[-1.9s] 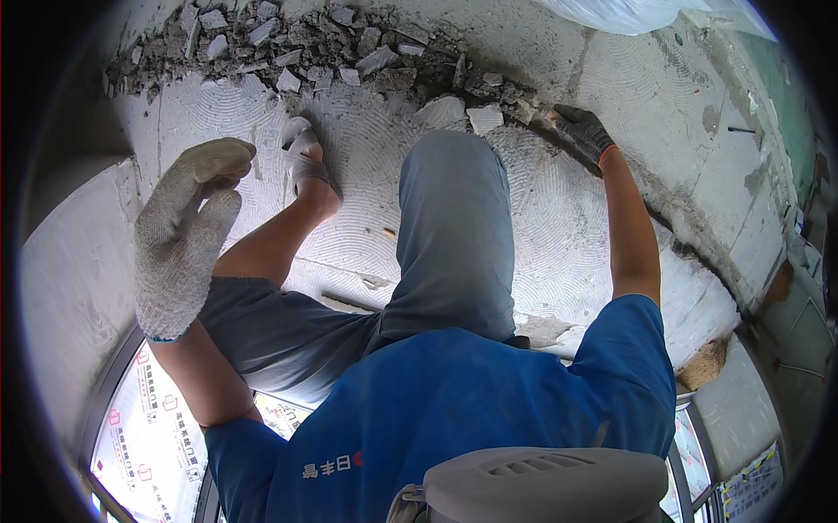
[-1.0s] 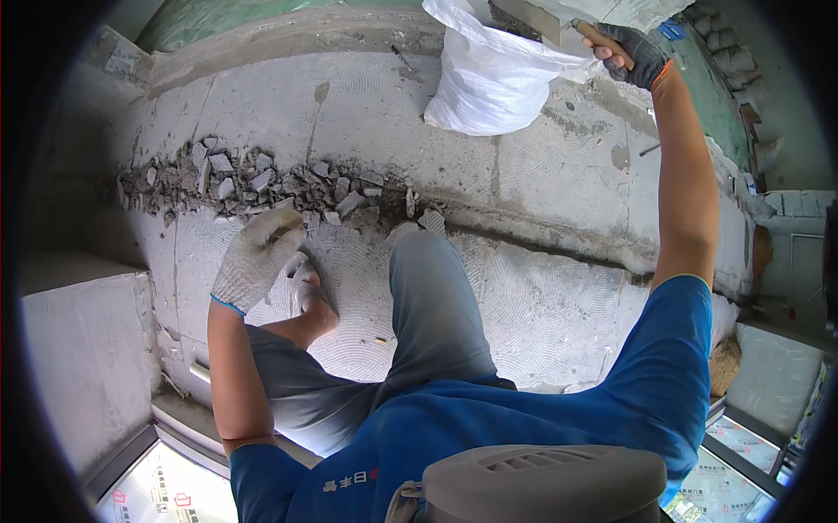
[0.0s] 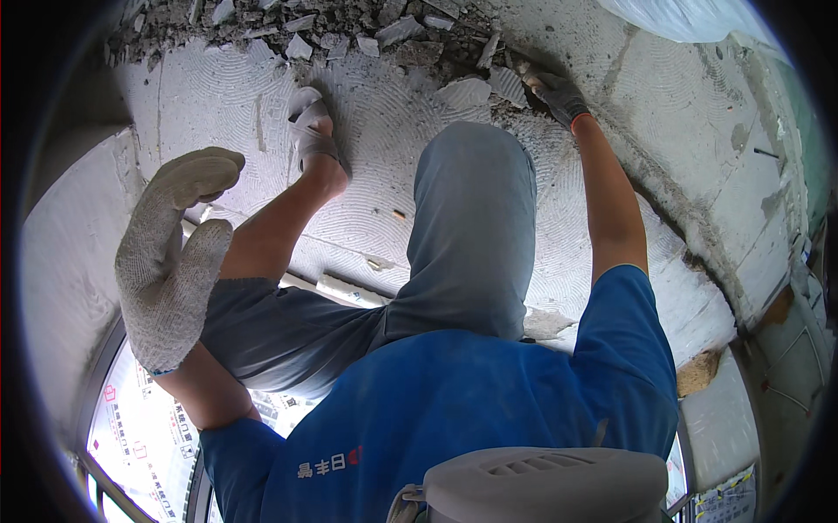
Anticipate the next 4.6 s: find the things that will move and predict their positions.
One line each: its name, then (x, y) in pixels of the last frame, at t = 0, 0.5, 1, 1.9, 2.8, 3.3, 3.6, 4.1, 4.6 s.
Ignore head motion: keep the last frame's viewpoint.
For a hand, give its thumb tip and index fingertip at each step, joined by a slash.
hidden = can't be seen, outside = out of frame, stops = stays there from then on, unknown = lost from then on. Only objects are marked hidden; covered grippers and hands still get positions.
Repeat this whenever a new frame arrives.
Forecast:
trowel with wooden handle: (521, 69) (534, 83) (612, 80) (802, 128) (481, 101) (540, 93) (742, 47) hidden (618, 156)
left hand: (228, 225)/(226, 173) (220, 227)/(212, 174) (210, 159)/(224, 105) (226, 144)/(233, 94) (231, 209)/(226, 154) (220, 205)/(212, 144) (233, 151)/(234, 99) (251, 142)/(246, 105) (249, 206)/(244, 151)
right hand: (531, 89)/(535, 76) (555, 100)/(559, 83) (642, 114)/(638, 90) unknown

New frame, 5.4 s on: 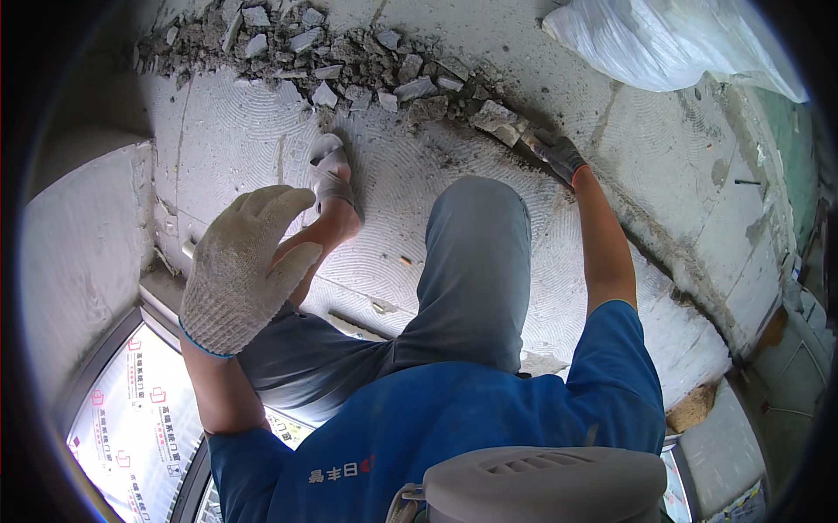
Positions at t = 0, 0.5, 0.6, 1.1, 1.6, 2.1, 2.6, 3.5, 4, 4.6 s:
trowel with wooden handle: (519, 133) (555, 152) (589, 138) hidden (579, 182) (481, 112) (494, 120) hidden (590, 162) (465, 100)
left hand: (314, 245)/(302, 198) (327, 217)/(321, 167) (331, 201)/(328, 155) (358, 193)/(349, 148) (325, 220)/(321, 167) (302, 256)/(289, 212) (297, 258)/(285, 211) (372, 164)/(354, 127) (318, 234)/(312, 158) (292, 266)/(273, 211)
right hand: (531, 146)/(530, 133) (585, 173)/(582, 155) (623, 167)/(614, 152) unknown

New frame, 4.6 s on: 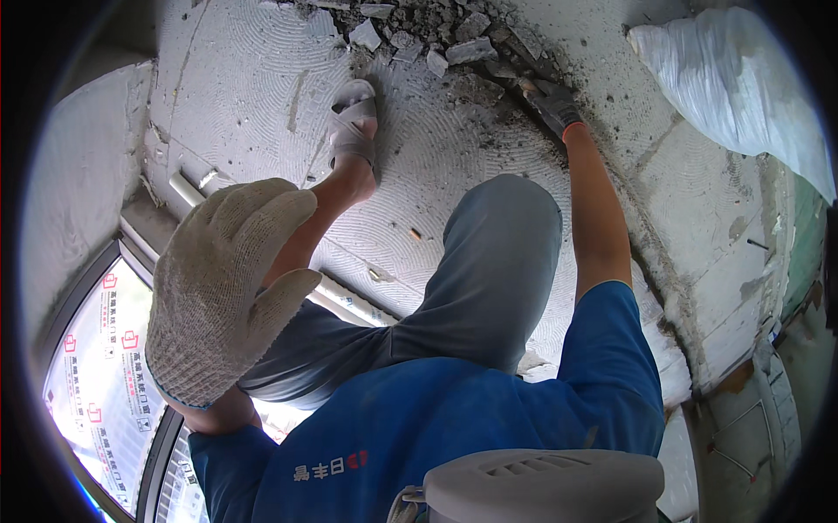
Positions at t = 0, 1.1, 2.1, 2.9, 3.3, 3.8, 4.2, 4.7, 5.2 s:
trowel with wooden handle: (516, 78) (734, 137) (628, 172) (516, 77) (527, 88) (565, 109) (754, 151) hidden (656, 188)
left hand: (318, 271)/(300, 196) (388, 197)/(392, 115) (356, 239)/(358, 151) (324, 287)/(307, 215) (318, 274)/(298, 203) (332, 254)/(327, 178) (404, 187)/(418, 98) (422, 233)/(436, 149) (343, 280)/(340, 196)
right hand: (529, 93)/(532, 85) (756, 197)/(745, 175) (655, 207)/(649, 193) (520, 90)/(523, 83) (539, 105)/(544, 93) (580, 128)/(582, 113) (774, 212)/(767, 185) unknown

